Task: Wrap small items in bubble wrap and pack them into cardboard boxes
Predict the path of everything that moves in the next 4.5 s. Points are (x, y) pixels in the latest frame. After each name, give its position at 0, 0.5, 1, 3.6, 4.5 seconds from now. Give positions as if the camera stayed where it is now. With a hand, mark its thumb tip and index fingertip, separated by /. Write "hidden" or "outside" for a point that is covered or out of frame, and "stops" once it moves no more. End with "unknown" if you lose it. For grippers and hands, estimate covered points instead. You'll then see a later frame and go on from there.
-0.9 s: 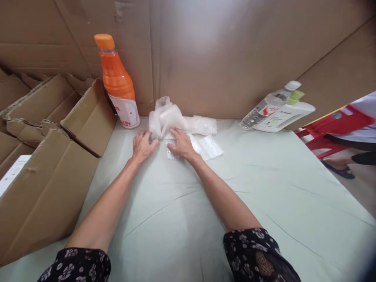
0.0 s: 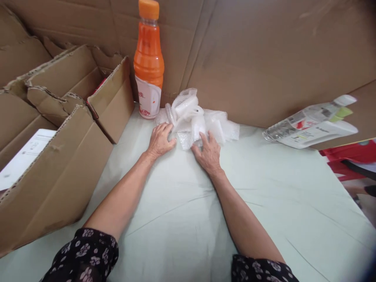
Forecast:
cardboard box holding a white carton: (47, 172) (47, 172) (16, 169) (178, 176) (185, 125)
bunch of bubble wrap pieces: (191, 121) (227, 136) stops
left hand: (173, 139)/(174, 128) (167, 178)/(170, 166) (105, 280)/(110, 261) (148, 206)/(139, 196) (157, 156)/(148, 134)
right hand: (194, 144)/(199, 134) (202, 143)/(200, 142) (69, 150)/(48, 141) (245, 220)/(240, 206) (205, 151)/(204, 145)

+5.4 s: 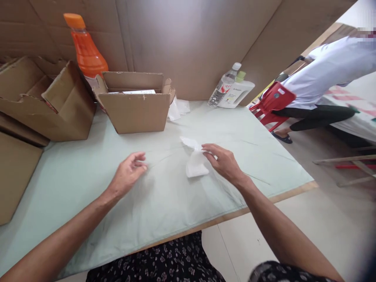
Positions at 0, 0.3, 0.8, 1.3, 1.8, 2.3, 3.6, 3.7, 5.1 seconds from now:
long bubble wrap strip: (194, 157) (173, 186) (144, 179) (123, 182) (123, 187) (129, 178) (128, 196) (129, 194) (195, 157)
left hand: (148, 166)/(145, 155) (177, 172)/(175, 172) (136, 149)/(136, 140) (117, 226)/(108, 198) (118, 216)/(126, 211) (117, 207)/(113, 188) (114, 221)/(107, 202) (108, 227)/(96, 208) (122, 110)/(128, 111)
right hand: (206, 153)/(200, 151) (188, 186)/(180, 187) (153, 232)/(143, 238) (148, 215)/(134, 222) (146, 222)/(136, 217) (143, 211)/(138, 201) (141, 211)/(133, 204) (140, 207)/(132, 201) (197, 162)/(194, 157)

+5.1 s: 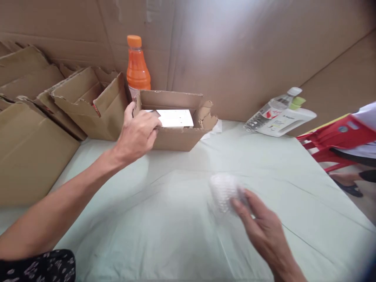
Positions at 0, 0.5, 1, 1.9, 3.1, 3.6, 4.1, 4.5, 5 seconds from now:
cardboard box holding a white carton: (173, 123) (153, 164) (153, 166) (150, 165) (244, 181) (351, 159) (337, 146) (276, 139) (276, 139)
long bubble wrap strip: (225, 193) (206, 148) (193, 158) (189, 157) (279, 199) hidden hidden hidden hidden
left hand: (155, 124)/(160, 125) (125, 202)/(138, 204) (124, 201)/(135, 205) (100, 213)/(85, 181) (193, 187)/(185, 159) (197, 209)/(208, 204) (197, 208)/(208, 205) (186, 189)/(192, 180) (89, 113)/(89, 90)
right hand: (227, 202)/(223, 191) (216, 148)/(211, 136) (186, 150)/(181, 153) (220, 175)/(218, 161) unknown

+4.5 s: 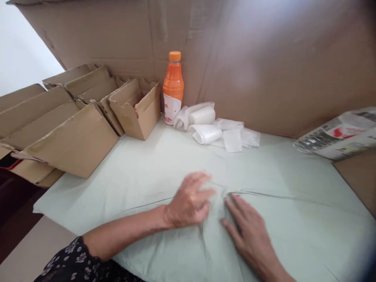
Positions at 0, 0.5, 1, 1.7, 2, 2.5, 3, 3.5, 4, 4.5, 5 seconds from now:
cardboard box holding red snack packets: (138, 108) (139, 109) (128, 150) (174, 147) (165, 145) (161, 143) (172, 142) (173, 120) stops
layered bubble wrap strips: hidden hidden hidden hidden hidden (255, 142) (237, 167) (237, 167) (228, 166) (203, 199) (214, 190)
left hand: (205, 199)/(214, 191) (131, 115)/(134, 97) (94, 191)/(68, 172) (147, 170)/(143, 163) (147, 166)/(141, 162) (147, 167)/(144, 162) (148, 164)/(146, 160) (154, 139)/(151, 134) (152, 185)/(156, 181) (170, 210)/(183, 197) (201, 204)/(219, 207)
right hand: (226, 219)/(226, 200) (188, 227)/(182, 216) (189, 193)/(186, 181) (194, 187)/(196, 171) (212, 141)/(208, 137) (267, 132)/(257, 138) (197, 175)/(200, 164) (202, 150)/(200, 143) (241, 196)/(229, 189) (197, 233)/(197, 235) (224, 232)/(220, 232)

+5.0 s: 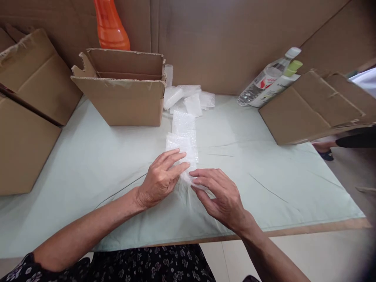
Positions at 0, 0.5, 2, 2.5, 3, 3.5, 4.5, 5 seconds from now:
cardboard box holding red snack packets: (125, 90) (125, 90) (125, 90) (125, 90) (125, 90) (125, 90) (127, 128) (121, 152)
layered bubble wrap strips: (183, 153) (190, 160) (187, 138) (180, 153) (180, 163) (171, 161) (227, 126) (111, 163)
left hand: (175, 168)/(189, 166) (174, 176)/(186, 177) (175, 164)/(188, 149) (172, 165)/(177, 152) (169, 171)/(177, 162) (167, 166)/(158, 150) (103, 163)/(120, 159) (67, 183)/(77, 178)
right hand: (195, 183)/(192, 184) (198, 163)/(191, 157) (196, 152)/(187, 150) (193, 173)/(183, 168) (190, 173)/(182, 166) (181, 166)/(176, 159) (229, 146)/(226, 129) (131, 161)/(133, 159)

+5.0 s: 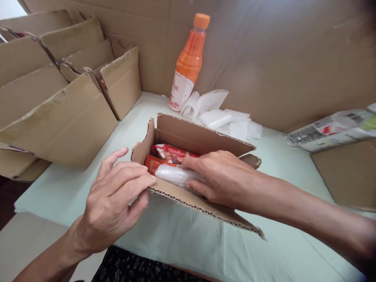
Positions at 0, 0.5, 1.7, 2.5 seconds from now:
cardboard box holding red snack packets: (191, 168) (186, 165) (247, 177) outside
layered bubble wrap strips: (176, 175) (179, 178) (241, 189) hidden
left hand: (143, 183)/(159, 184) (137, 180)/(124, 149) (212, 190)/(205, 168) (215, 202)/(216, 198)
right hand: (188, 177)/(190, 176) (209, 168)/(206, 162) (269, 227)/(301, 200) outside

